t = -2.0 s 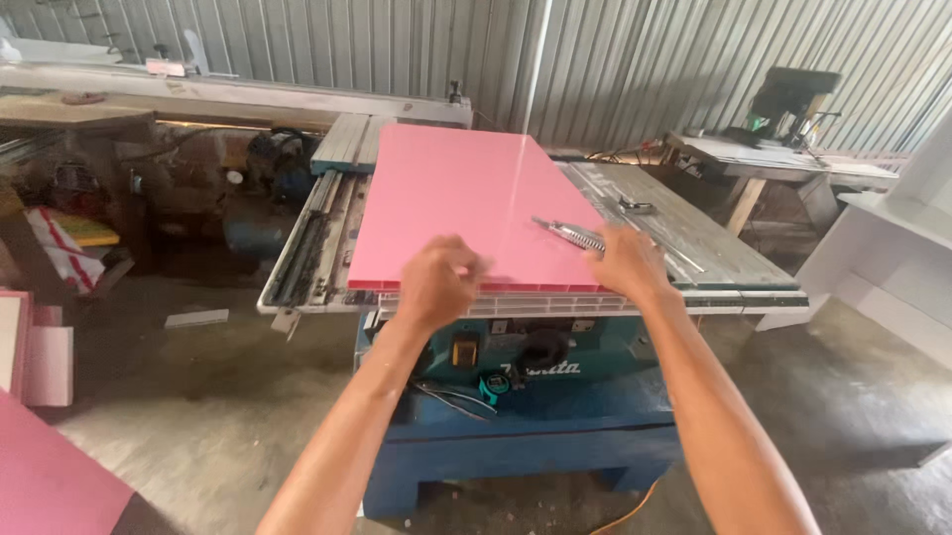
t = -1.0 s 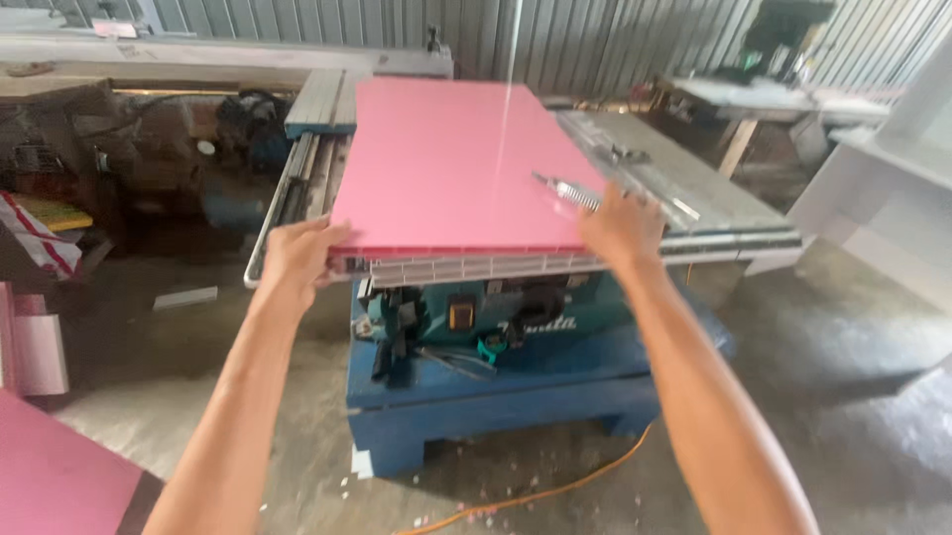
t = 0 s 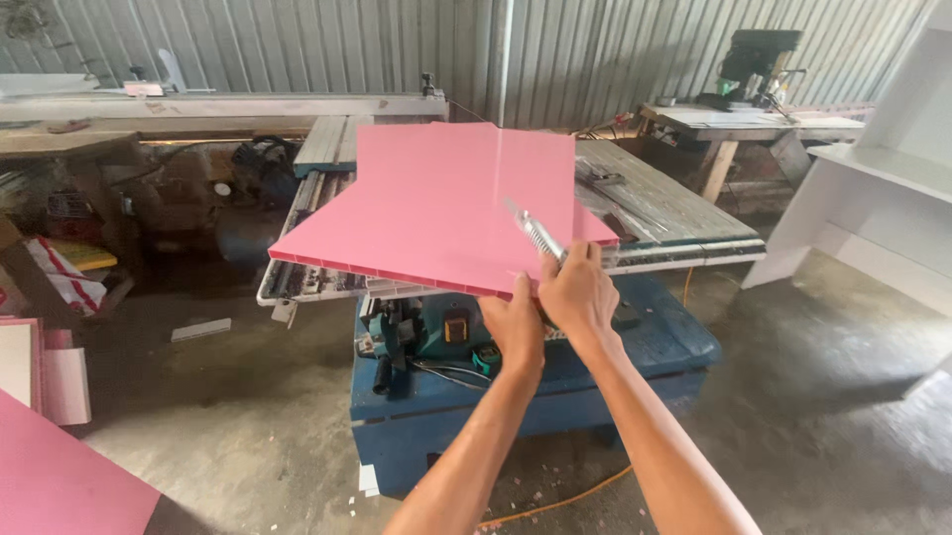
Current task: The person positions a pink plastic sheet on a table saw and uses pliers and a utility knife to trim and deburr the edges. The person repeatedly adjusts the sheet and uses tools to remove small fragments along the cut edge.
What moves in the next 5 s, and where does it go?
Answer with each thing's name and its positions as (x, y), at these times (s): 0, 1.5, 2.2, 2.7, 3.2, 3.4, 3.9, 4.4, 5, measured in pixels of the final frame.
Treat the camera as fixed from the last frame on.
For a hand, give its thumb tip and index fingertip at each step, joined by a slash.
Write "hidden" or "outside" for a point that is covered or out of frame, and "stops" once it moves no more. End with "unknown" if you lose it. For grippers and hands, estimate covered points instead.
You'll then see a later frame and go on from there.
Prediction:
pink plastic sheet: (454, 205) (427, 206) (465, 207) (466, 206) (460, 205) (438, 197) (440, 183) (455, 183) (452, 188)
silver utility knife: (543, 239) (622, 304) (742, 271) (628, 325) (657, 225) (600, 236) (582, 223) (588, 225) (534, 212)
left hand: (529, 276)/(500, 277) (382, 291)/(384, 278) (429, 296)/(403, 254) (493, 289)/(477, 292) (463, 330)/(461, 295) (376, 306)/(376, 277) (363, 270)/(356, 250) (408, 258)/(410, 235) (472, 259)/(459, 257)
right hand: (543, 265)/(569, 258) (599, 329)/(626, 321) (737, 245)/(722, 262) (634, 301)/(605, 328) (648, 230)/(657, 229) (598, 251)/(607, 242) (571, 235)/(592, 248) (574, 237)/(588, 238) (536, 228)/(555, 218)

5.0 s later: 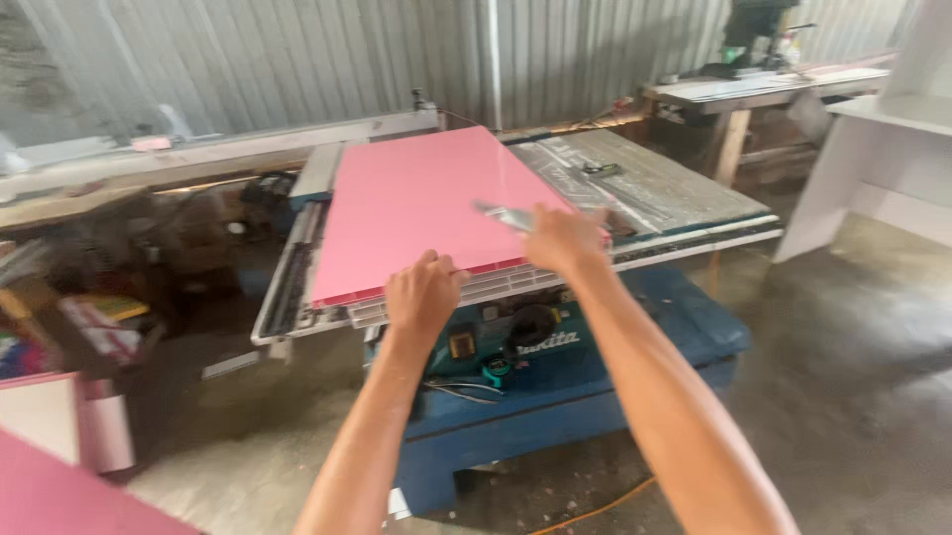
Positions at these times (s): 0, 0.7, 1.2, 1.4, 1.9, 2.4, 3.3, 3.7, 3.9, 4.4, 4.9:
pink plastic sheet: (428, 205) (415, 204) (408, 203) (397, 199) (392, 202) (412, 205) (432, 197) (416, 202) stops
silver utility knife: (516, 218) (474, 224) (478, 221) (486, 223) stops
metal pliers: (461, 391) (461, 391) (461, 391) (461, 391) (462, 384) (447, 390) (497, 374) (487, 326) (485, 328) (493, 323) (500, 316)
left hand: (458, 274)/(446, 274) (458, 268)/(430, 269) (459, 257)/(446, 255) (463, 267)/(450, 256) (466, 268)/(448, 259) (458, 281)/(459, 258) (465, 275)/(468, 237) (461, 282)/(455, 258) (466, 275)/(461, 254) stops
right hand: (520, 235)/(540, 221) (476, 233)/(485, 214) (474, 221)/(490, 197) (484, 227)/(490, 192) (458, 414)/(450, 386) (469, 423)/(468, 383) (513, 434)/(488, 399) (513, 393)/(474, 352) (506, 387)/(474, 344) (496, 352)/(482, 331) (509, 309)/(482, 320)

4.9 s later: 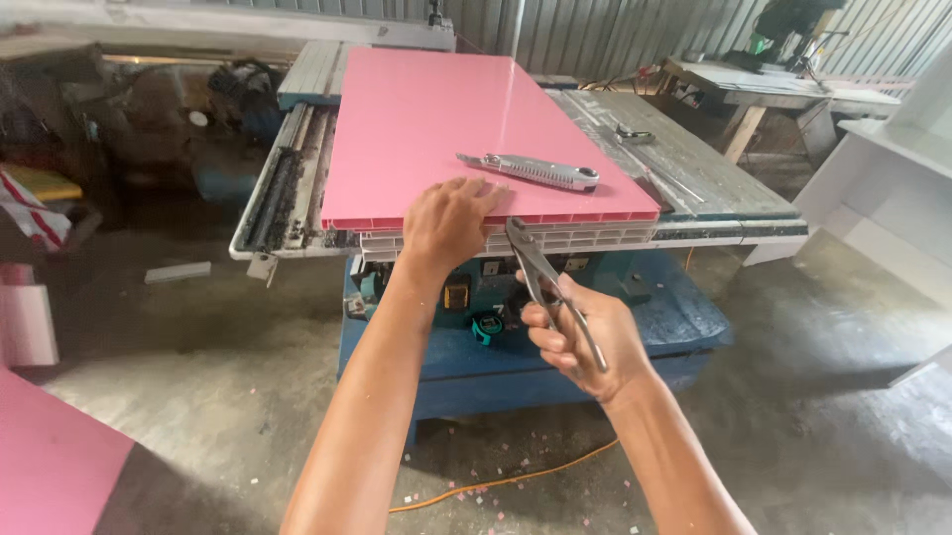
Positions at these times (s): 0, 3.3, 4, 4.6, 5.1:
pink plastic sheet: (454, 126) (472, 137) (451, 118) stops
metal pliers: (543, 279) hidden hidden hidden (482, 400)
left hand: (492, 228)/(499, 194) (494, 228)/(497, 199) (490, 217)/(497, 190) (493, 217)/(498, 186) (476, 217)/(505, 185)

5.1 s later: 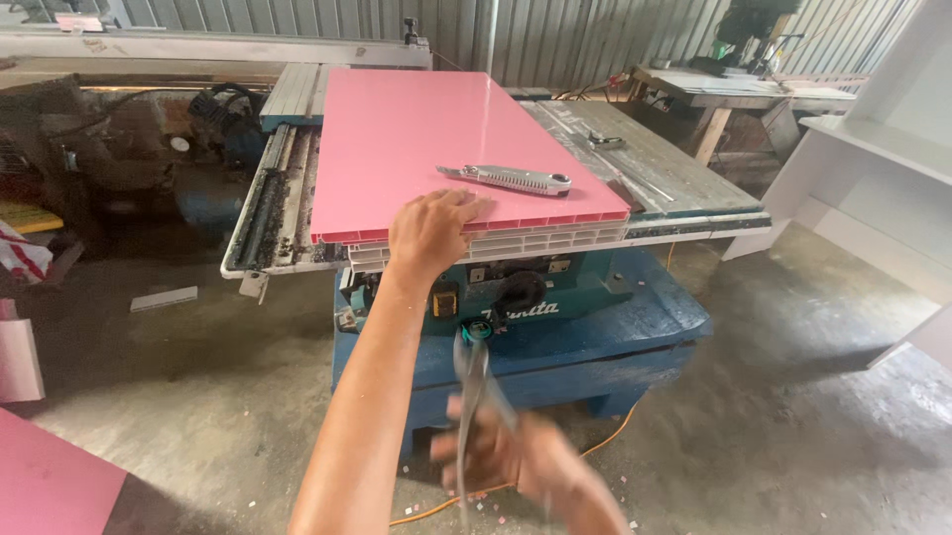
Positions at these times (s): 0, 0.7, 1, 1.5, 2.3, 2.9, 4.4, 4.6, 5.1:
metal pliers: (480, 404) (513, 286) (521, 278) (530, 274) (500, 269) (485, 282) (529, 285) (526, 280) (521, 273)
left hand: (464, 230)/(490, 199) (474, 236)/(486, 206) (472, 236)/(486, 206) (476, 237)/(486, 207) (469, 238)/(486, 207) (479, 238)/(489, 209) stops
right hand: (502, 417)/(446, 412) (542, 320)/(479, 289) (524, 286)/(478, 278) (554, 248)/(500, 270) (531, 253)/(489, 268) (511, 266)/(463, 273) (544, 287)/(503, 287) (539, 276)/(499, 280) (526, 267)/(492, 272)

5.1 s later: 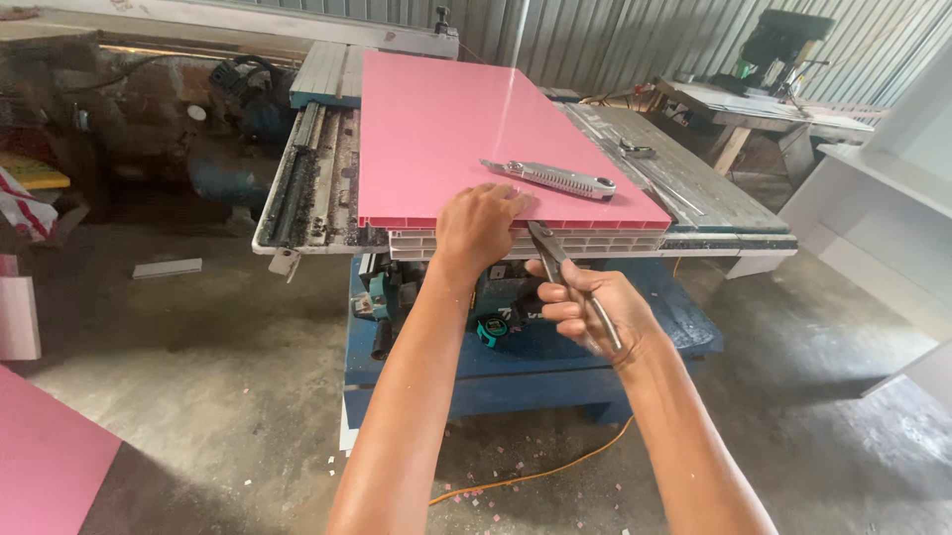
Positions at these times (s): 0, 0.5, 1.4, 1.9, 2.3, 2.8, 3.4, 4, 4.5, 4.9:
pink plastic sheet: (469, 131) (478, 136) (524, 142) (522, 146) (502, 139) (488, 133) (488, 134) (499, 132) (501, 132) (510, 108)
silver utility knife: (556, 178) (556, 178) (556, 178) (556, 178) (556, 178) (556, 178) (549, 177) (614, 234) (609, 234) (613, 227)
metal pliers: (561, 272) (513, 261) (547, 332) (561, 480) (551, 354) (541, 330) (576, 326) (576, 326) (576, 326) hidden
left hand: (520, 236)/(525, 207) (513, 226)/(524, 209) (526, 228)/(530, 197) (537, 227)/(528, 195) (534, 229)/(533, 197) (528, 233)/(533, 198) (527, 234)/(533, 202) (535, 230)/(535, 198) (535, 233)/(531, 201) (536, 211)/(542, 184)
right hand: (568, 266)/(531, 268) (510, 259)/(495, 264) (600, 325)/(542, 336) (576, 468)/(554, 475) (554, 361)/(551, 341) (562, 334)/(561, 319) (549, 194)/(555, 173) (616, 235)/(595, 213) (593, 236)/(575, 208) (597, 231)/(577, 212)

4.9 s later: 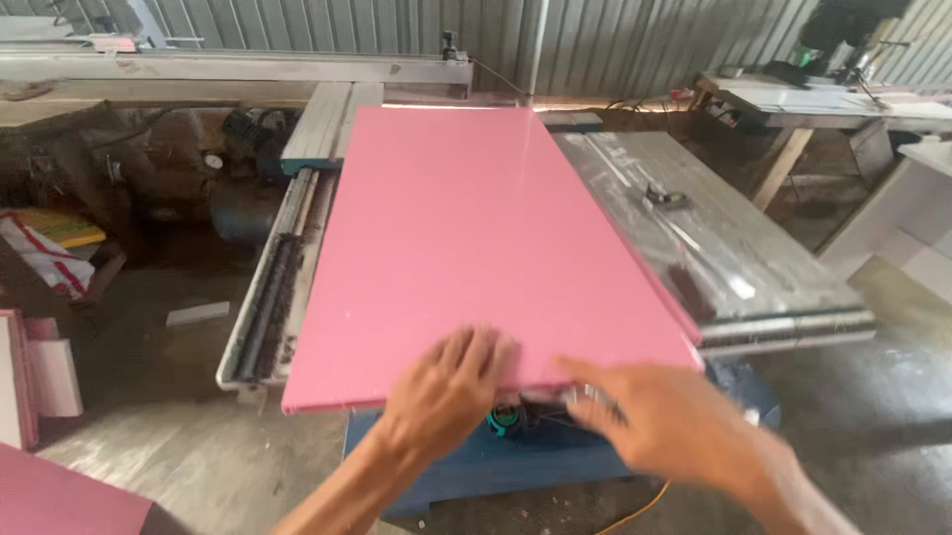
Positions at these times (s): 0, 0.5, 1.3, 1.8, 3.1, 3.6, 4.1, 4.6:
pink plastic sheet: (464, 238) outside outside outside (518, 36) (532, 20) (543, 4) (530, 27)
silver utility knife: (595, 397) (876, 268) outside outside (719, 69) (722, 73) (698, 116) (732, 106)
left hand: (500, 367)/(507, 332) (549, 118)/(563, 82) (553, 96)/(531, 76) (541, 66)/(524, 60) (534, 172)/(542, 145) (547, 149)/(556, 119) (560, 128)/(565, 110) (549, 151)/(556, 129)
right hand: (573, 406)/(554, 362) (923, 248)/(809, 206) outside outside (679, 53)/(621, 43) (681, 56)/(626, 52) (651, 99)/(615, 82) (668, 81)/(636, 74)

